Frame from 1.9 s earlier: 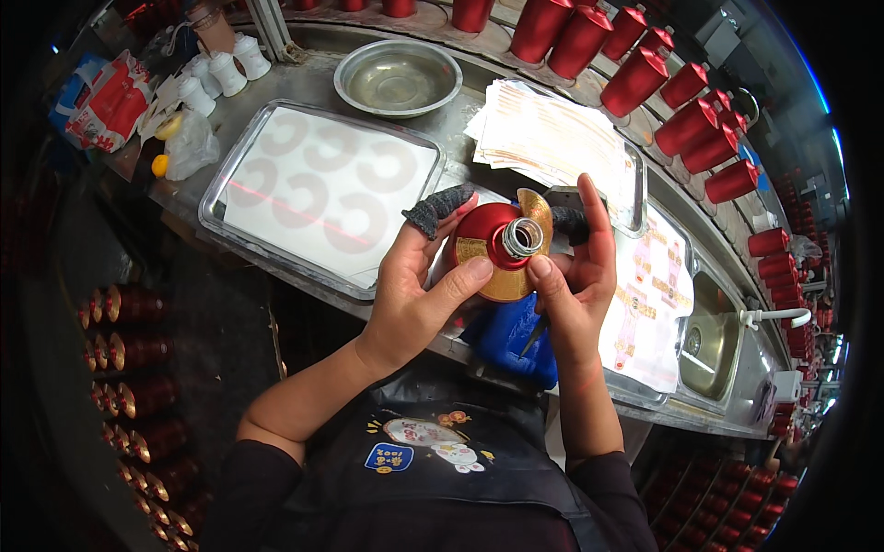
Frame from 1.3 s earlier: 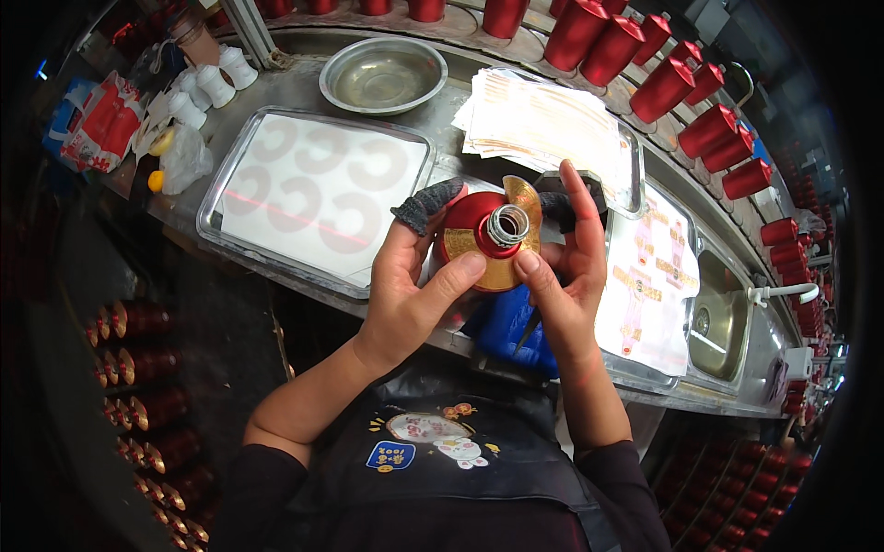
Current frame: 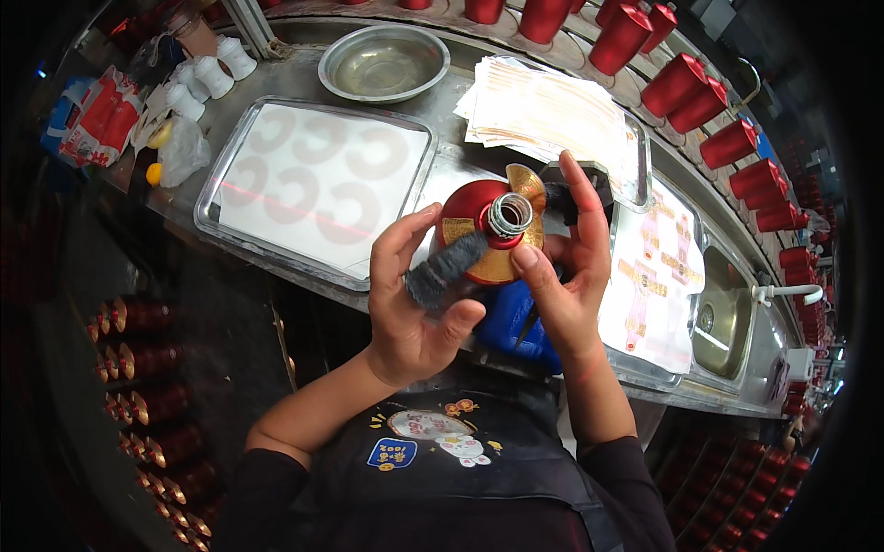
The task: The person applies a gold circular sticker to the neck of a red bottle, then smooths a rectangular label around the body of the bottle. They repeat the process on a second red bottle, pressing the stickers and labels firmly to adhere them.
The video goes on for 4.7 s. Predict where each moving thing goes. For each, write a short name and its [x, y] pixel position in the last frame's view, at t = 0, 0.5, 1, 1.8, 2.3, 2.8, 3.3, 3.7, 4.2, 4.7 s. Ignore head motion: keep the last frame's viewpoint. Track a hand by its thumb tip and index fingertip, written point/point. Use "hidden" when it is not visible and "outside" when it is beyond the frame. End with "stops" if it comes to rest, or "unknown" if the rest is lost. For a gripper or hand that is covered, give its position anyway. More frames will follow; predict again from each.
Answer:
red bottle: [488, 233] [485, 245] [488, 261] [480, 288] stops
gold ring sticker: [499, 262] [499, 272] [498, 275] [485, 306] [483, 306] [476, 298] [459, 287] stops
dark plastic scraper: [529, 322] [528, 330] [561, 331] [550, 346] [549, 347] [543, 349] [539, 373] [535, 393] [534, 381] [557, 374]
left hand: [485, 313]/[464, 238] [486, 326]/[464, 275] [520, 339]/[522, 306] [489, 342]/[475, 221] [488, 345]/[499, 223] [508, 304]/[505, 234] [490, 321]/[487, 227] [482, 317]/[481, 225] stops
right hand: [513, 248]/[564, 163] [518, 251]/[568, 165] [548, 239]/[557, 165] [526, 269]/[547, 174] [526, 278]/[553, 181] [528, 277]/[567, 188] [492, 395]/[528, 338] [542, 324]/[527, 311] [554, 319]/[538, 324] [545, 304]/[562, 301]

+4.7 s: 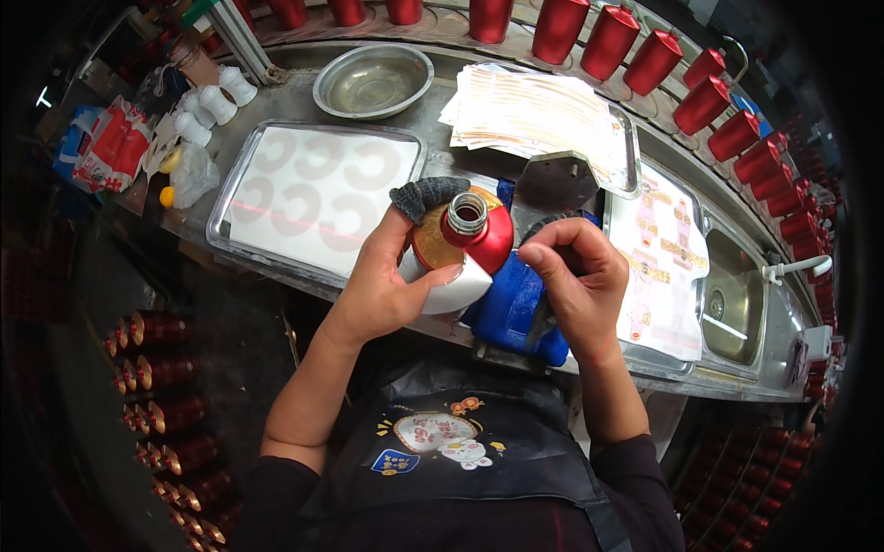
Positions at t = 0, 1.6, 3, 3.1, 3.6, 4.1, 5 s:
gold ring sticker: [434, 243] [464, 255] [459, 258] [460, 257] [465, 257] [469, 264] [472, 262]
dark plastic scraper: [539, 319] [528, 323] [520, 317] [521, 314] [541, 290] [544, 250] [530, 257]
left hand: [460, 271]/[450, 190] [483, 257]/[464, 196] [481, 256]/[466, 195] [483, 256]/[467, 196] [491, 255]/[472, 199] [485, 296]/[474, 203] [485, 299]/[478, 198]
right hand: [516, 252]/[533, 251] [515, 244]/[517, 207] [493, 234]/[503, 213] [494, 223]/[503, 205] [541, 205]/[528, 206] [532, 246]/[542, 222] [530, 282]/[545, 275]

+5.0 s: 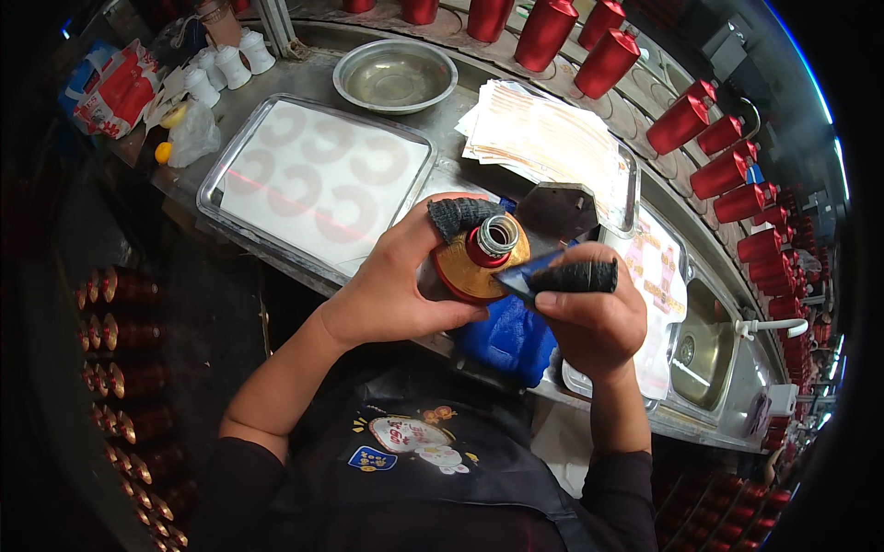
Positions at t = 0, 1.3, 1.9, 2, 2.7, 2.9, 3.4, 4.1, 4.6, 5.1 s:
red bottle: [478, 259] [489, 255] [483, 246] [486, 248] [488, 253] [486, 252] [491, 255] [463, 247] [457, 250] [462, 255]
gold ring sticker: [474, 275] [488, 271] [474, 254] [476, 256] [476, 261] [474, 256] [478, 262] [480, 235] [459, 245] [456, 267]
dark plastic scraper: [532, 279] [490, 311] [523, 290] [522, 290] [516, 295] [512, 292] [508, 297] [508, 289] [527, 272] [545, 257]
left hand: [480, 312]/[491, 213] [504, 284]/[483, 216] [481, 307]/[483, 202] [479, 310]/[491, 208] [500, 307]/[481, 207] [500, 304]/[477, 208] [497, 305]/[493, 214] [481, 291]/[449, 221] [461, 278]/[427, 204] [474, 300]/[466, 218]
right hand: [527, 303]/[545, 299] [506, 316]/[503, 305] [517, 293]/[528, 286] [515, 292]/[525, 283] [505, 298]/[515, 290] [501, 299]/[511, 292] [497, 308]/[507, 297] [484, 313]/[494, 299] [462, 340]/[479, 338] [531, 244]/[548, 232]

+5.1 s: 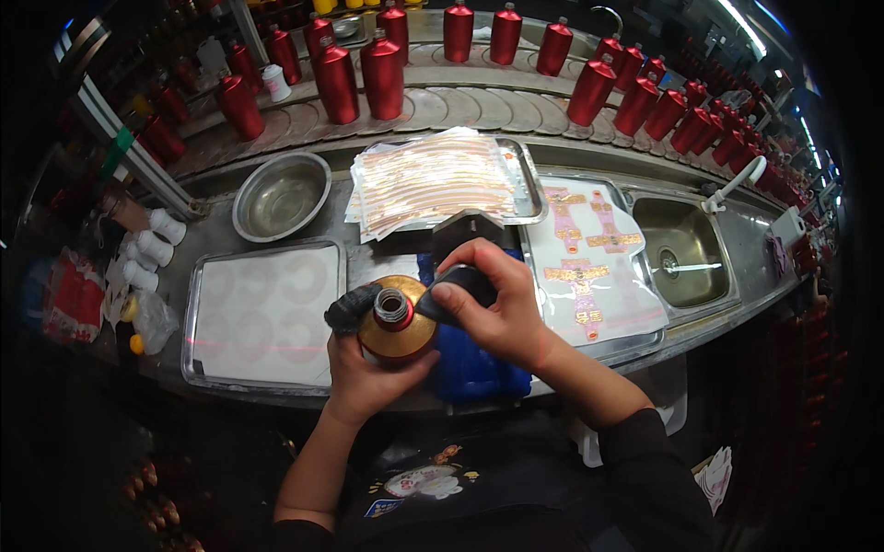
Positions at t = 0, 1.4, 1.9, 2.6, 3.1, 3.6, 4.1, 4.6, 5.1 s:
red bottle: [398, 326] [388, 314] [388, 314] [370, 307] [374, 307] [385, 302] [466, 327] [475, 306] [468, 301]
gold ring sticker: [398, 338] [390, 329] [387, 328] [377, 312] [379, 305] [386, 298] [450, 247] [467, 238] [462, 237]
dark plastic scraper: [454, 293] [420, 242] [355, 225] [430, 310] [420, 318] [399, 331] [561, 369] [559, 357] [558, 347]
left hand: [429, 356]/[384, 295] [435, 363]/[381, 278] [432, 368]/[384, 279] [437, 322]/[356, 279] [422, 318]/[362, 267] [438, 330]/[368, 283] [487, 282]/[437, 263] [492, 277]/[441, 266] [347, 230]/[335, 234]
right hand: [435, 290]/[447, 271] [401, 245]/[405, 226] [350, 258]/[346, 235] [433, 325]/[419, 318] [423, 326]/[406, 321] [416, 363]/[393, 358] [533, 338]/[527, 315] [508, 407]/[511, 313] [543, 328]/[538, 290]

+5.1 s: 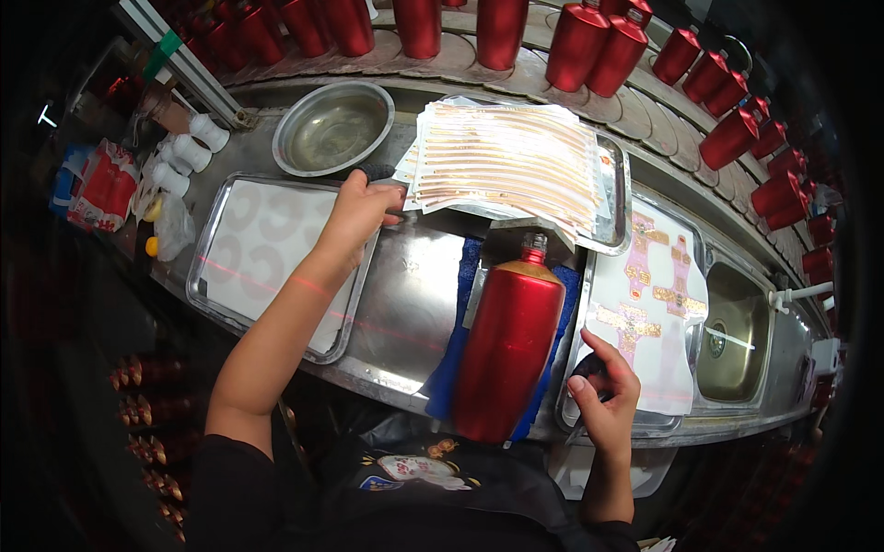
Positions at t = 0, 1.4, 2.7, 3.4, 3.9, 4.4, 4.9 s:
dark plastic scraper: [575, 407] [570, 404] [712, 340] hidden hidden hidden [532, 467]
thin gold strip label: hidden [485, 195] [712, 200] [481, 411] [479, 400] [497, 401] [501, 409]
left hand: [397, 187]/[383, 187] [436, 190]/[410, 178] [728, 176]/[718, 114] [450, 402]/[438, 371] [441, 388]/[426, 343] [466, 404]/[460, 324] [473, 397]/[454, 318]
right hand: [570, 382]/[585, 335] [563, 361]/[575, 320] [702, 239]/[673, 178] [511, 424]/[520, 423] [512, 412]/[520, 417] [524, 409]/[529, 414] [530, 412]/[531, 417]

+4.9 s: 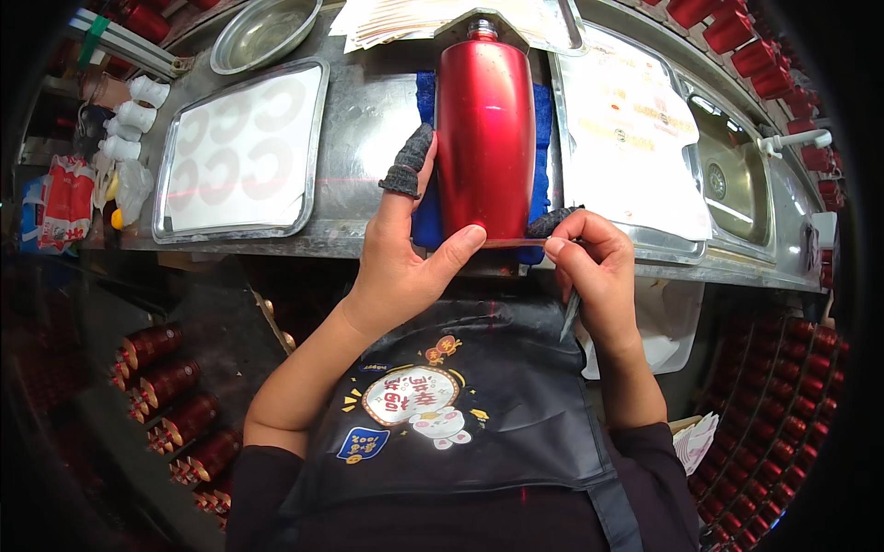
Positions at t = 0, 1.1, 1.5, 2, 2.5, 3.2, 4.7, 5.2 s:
left hand: [474, 233]/[428, 138] [465, 255]/[433, 143] [471, 242]/[426, 147] unknown
right hand: [548, 244]/[552, 251] [546, 254]/[552, 261] [541, 256]/[548, 264] [542, 254]/[549, 264] [538, 249]/[545, 258] [539, 245]/[546, 254] [544, 255]/[554, 259] [530, 251]/[538, 251]

